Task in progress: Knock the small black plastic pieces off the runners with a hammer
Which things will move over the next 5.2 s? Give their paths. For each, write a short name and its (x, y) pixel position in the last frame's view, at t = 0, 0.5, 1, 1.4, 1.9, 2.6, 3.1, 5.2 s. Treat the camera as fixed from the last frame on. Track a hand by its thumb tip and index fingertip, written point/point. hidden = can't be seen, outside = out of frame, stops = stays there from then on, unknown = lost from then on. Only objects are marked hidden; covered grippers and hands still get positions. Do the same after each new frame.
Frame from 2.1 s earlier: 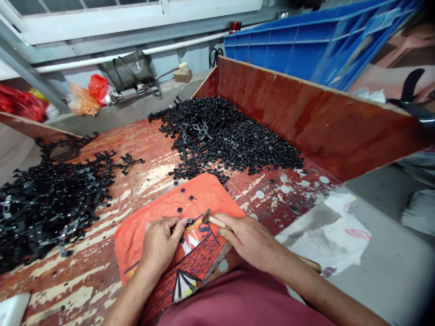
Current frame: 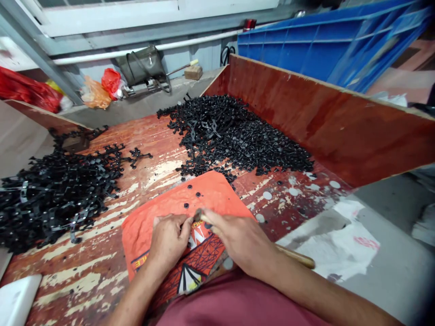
small hammer with wooden handle: (207, 222) (219, 208) (216, 211) (216, 211) (216, 212) (194, 200) (190, 205) (213, 182)
black plastic runner: (191, 222) (170, 206) (175, 205) (176, 205) (176, 206) (175, 207) (175, 206) (171, 195)
left hand: (191, 218)/(187, 235) (175, 205)/(170, 204) (182, 202)/(172, 203) (182, 201)/(171, 202) (184, 203)/(173, 204) (184, 203)/(175, 203) (185, 205)/(174, 203) (177, 187)/(173, 199)
right hand: (216, 226)/(202, 208) (225, 215)/(213, 203) (222, 218)/(210, 206) (221, 218)/(212, 207) (222, 218)/(212, 206) (200, 208)/(188, 192) (198, 210)/(188, 197) (213, 194)/(206, 187)

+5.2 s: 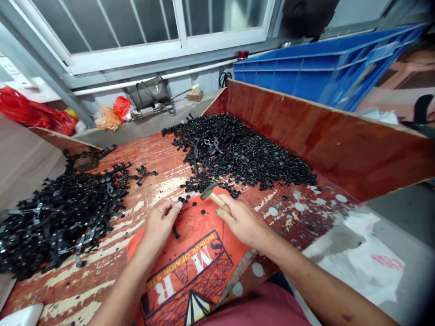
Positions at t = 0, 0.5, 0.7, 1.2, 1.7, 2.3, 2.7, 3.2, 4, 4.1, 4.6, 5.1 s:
small hammer with wooden handle: (217, 199) (224, 207) (224, 207) (213, 203) (197, 198) (210, 208) (217, 223) (216, 223) (200, 219) (199, 220) (211, 213) (211, 215)
black plastic runner: (177, 214) (185, 208) (184, 209) (184, 211) (164, 220) (164, 229) (180, 229) stops
right hand: (218, 212)/(211, 205) (229, 216)/(218, 205) (228, 215)/(219, 207) (218, 208)/(206, 197) (200, 202)/(199, 203) (210, 217)/(201, 211) (222, 229)/(211, 222) (221, 229)/(210, 222) (210, 226)/(195, 213) (207, 227)/(192, 214) (216, 218)/(203, 206) (217, 221)/(204, 209)

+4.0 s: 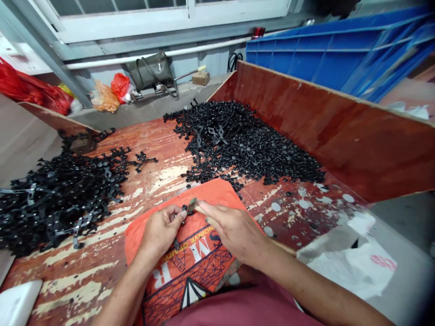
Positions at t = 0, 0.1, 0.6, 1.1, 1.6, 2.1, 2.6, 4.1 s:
small hammer with wooden handle: (201, 210) (200, 211) (213, 205) (213, 207) (209, 205) (210, 198) (212, 204) (215, 203)
right hand: (211, 218)/(197, 204) (208, 219)/(194, 205) (218, 210)/(205, 197) (219, 213)/(206, 201) (217, 213)/(201, 197) (214, 211)/(202, 189) (217, 211)/(206, 197) (221, 209)/(208, 194)

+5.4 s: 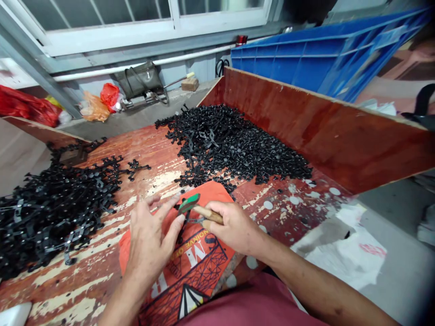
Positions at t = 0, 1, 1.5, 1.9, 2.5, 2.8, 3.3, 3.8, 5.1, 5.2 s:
small hammer with wooden handle: (206, 213) (223, 214) (219, 207) (195, 204) (192, 211) (212, 201) (219, 209) (220, 210) (209, 202) (203, 211)
black plastic runner: (181, 223) (186, 212) (184, 212) (149, 231) (151, 234) (176, 220) (185, 216) stops
left hand: (182, 218)/(181, 203) (190, 206)/(188, 212) (189, 205)/(185, 212) (151, 231)/(151, 233) (155, 233)/(157, 230) (177, 221)/(180, 222) (186, 218)/(188, 218) (188, 218)/(189, 218) stops
right hand: (207, 224)/(216, 226) (232, 222)/(219, 208) (227, 214)/(219, 208) (197, 204)/(197, 204) (193, 216)/(195, 215) (214, 209)/(206, 202) (226, 215)/(213, 204) (226, 215)/(214, 204) (213, 214)/(201, 195) (211, 217)/(198, 200)

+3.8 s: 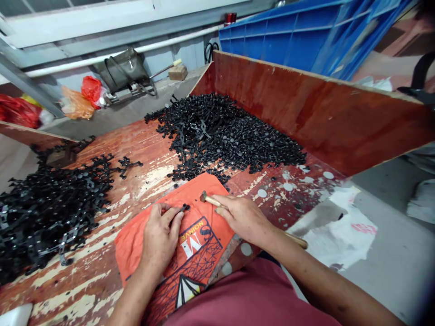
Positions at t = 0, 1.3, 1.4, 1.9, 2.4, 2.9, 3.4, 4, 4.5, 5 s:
small hammer with wooden handle: (214, 202) (202, 195) (197, 204) (207, 197) (215, 213) (219, 220) stops
handful of small black plastic pieces: hidden hidden hidden hidden hidden hidden (210, 169) (178, 186) (173, 221) (173, 221)
left hand: (180, 213)/(182, 213) (182, 214)/(185, 212) (182, 214)/(185, 214) (180, 215)/(183, 214) (120, 199)/(119, 193) (175, 179)/(177, 183) (205, 165)/(205, 164) (180, 183)/(178, 184) (133, 235)/(140, 232) (154, 250)/(159, 253)
right hand: (218, 207)/(206, 197) (203, 207)/(191, 189) (202, 210)/(189, 194) (208, 208)/(196, 196) (220, 218)/(214, 217) (226, 206)/(222, 206) (210, 173)/(211, 167) (181, 196)/(177, 182) (186, 209)/(174, 213) (182, 242)/(180, 246)

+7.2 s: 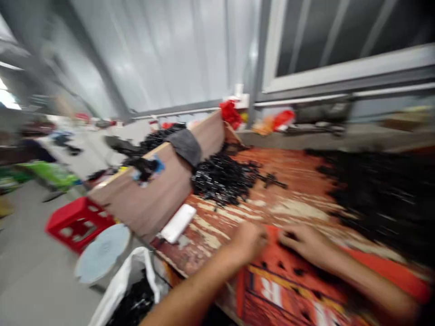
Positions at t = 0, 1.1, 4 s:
left hand: (261, 241)/(261, 234) (272, 253)/(276, 262) unknown

